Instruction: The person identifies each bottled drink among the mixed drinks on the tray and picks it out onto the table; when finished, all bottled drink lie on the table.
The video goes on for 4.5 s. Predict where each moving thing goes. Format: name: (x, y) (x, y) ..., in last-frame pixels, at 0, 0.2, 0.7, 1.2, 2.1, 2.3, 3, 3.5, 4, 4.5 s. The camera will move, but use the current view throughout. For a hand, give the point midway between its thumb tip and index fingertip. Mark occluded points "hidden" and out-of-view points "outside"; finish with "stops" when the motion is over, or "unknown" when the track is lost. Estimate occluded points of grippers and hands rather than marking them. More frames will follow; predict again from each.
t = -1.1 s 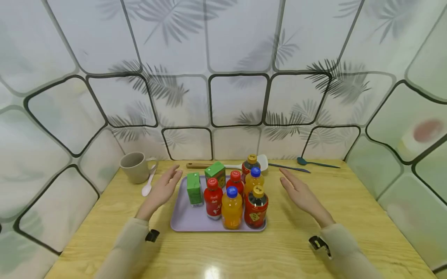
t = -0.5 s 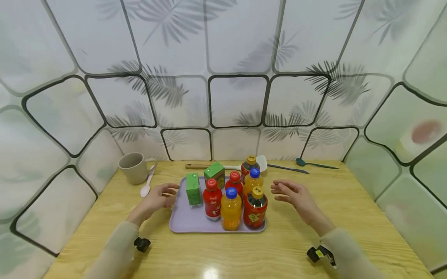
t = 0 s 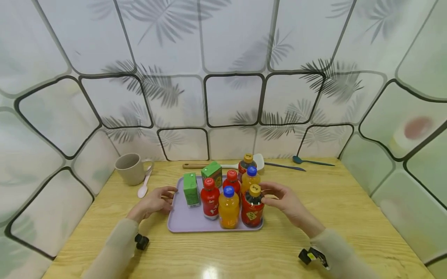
dark tea bottle with red label and yellow cap: (252, 208) (252, 207) (253, 208) (252, 208) (266, 196) (272, 191) (287, 182) (295, 176) (302, 177) (310, 176)
right hand: (260, 191) (257, 193) (251, 198) (251, 198) (269, 186) (273, 182) (289, 171) (298, 166) (304, 165) (312, 164)

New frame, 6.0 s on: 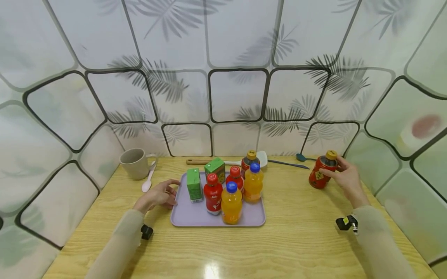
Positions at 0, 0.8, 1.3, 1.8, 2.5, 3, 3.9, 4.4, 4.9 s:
orange juice bottle with blue cap: (253, 184) (253, 184) (253, 184) (253, 184) (253, 184) (253, 184) (253, 184) (255, 184) (263, 180)
right hand: (326, 159) (330, 160) (325, 163) (290, 172) (270, 178) (261, 175) (252, 174) (253, 173) (263, 169)

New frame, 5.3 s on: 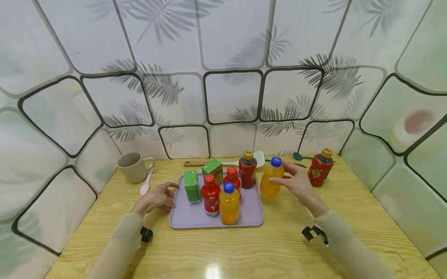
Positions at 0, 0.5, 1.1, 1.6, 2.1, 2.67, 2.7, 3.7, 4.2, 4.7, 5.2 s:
orange juice bottle with blue cap: (272, 179) (284, 183) (299, 186) (309, 184) (317, 183) (326, 182) (326, 181) (329, 182) (331, 181) stops
right hand: (272, 168) (286, 170) (303, 174) (313, 171) (322, 170) (331, 170) (332, 170) (335, 170) (337, 170) (337, 170) (343, 169)

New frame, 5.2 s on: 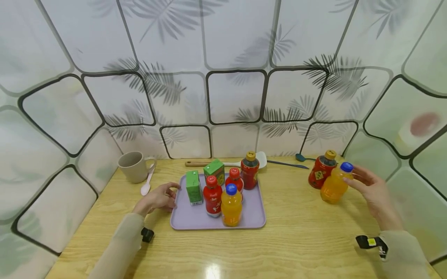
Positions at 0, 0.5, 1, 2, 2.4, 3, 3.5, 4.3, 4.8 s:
red and white bottle with red cap: (235, 181) (235, 181) (235, 181) (235, 181) (235, 181) (235, 181) (234, 181) (244, 183) (259, 186)
right hand: (347, 171) (349, 169) (316, 175) (268, 184) (254, 182) (237, 175) (233, 175) (245, 169) (261, 169)

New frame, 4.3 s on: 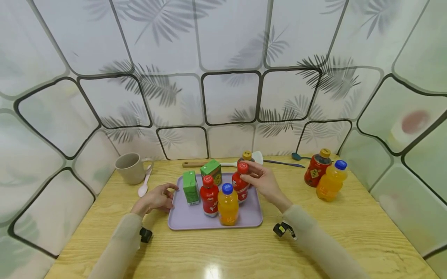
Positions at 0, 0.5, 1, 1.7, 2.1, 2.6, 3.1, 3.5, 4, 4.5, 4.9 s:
red and white bottle with red cap: (241, 183) (255, 185) (273, 187) (295, 190) (306, 192) (321, 193) (329, 194) (336, 196) (344, 197) stops
right hand: (241, 168) (257, 168) (276, 170) (299, 172) (310, 174) (326, 175) (336, 176) (344, 177) (351, 179) (354, 179) (356, 178)

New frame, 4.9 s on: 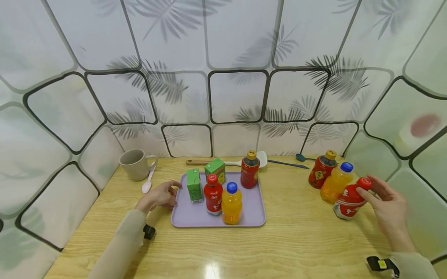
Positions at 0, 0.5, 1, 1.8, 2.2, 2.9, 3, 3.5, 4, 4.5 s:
right hand: (362, 181) (371, 174) (355, 169) (304, 173) (288, 177) (265, 172) (262, 169) (253, 161) stops

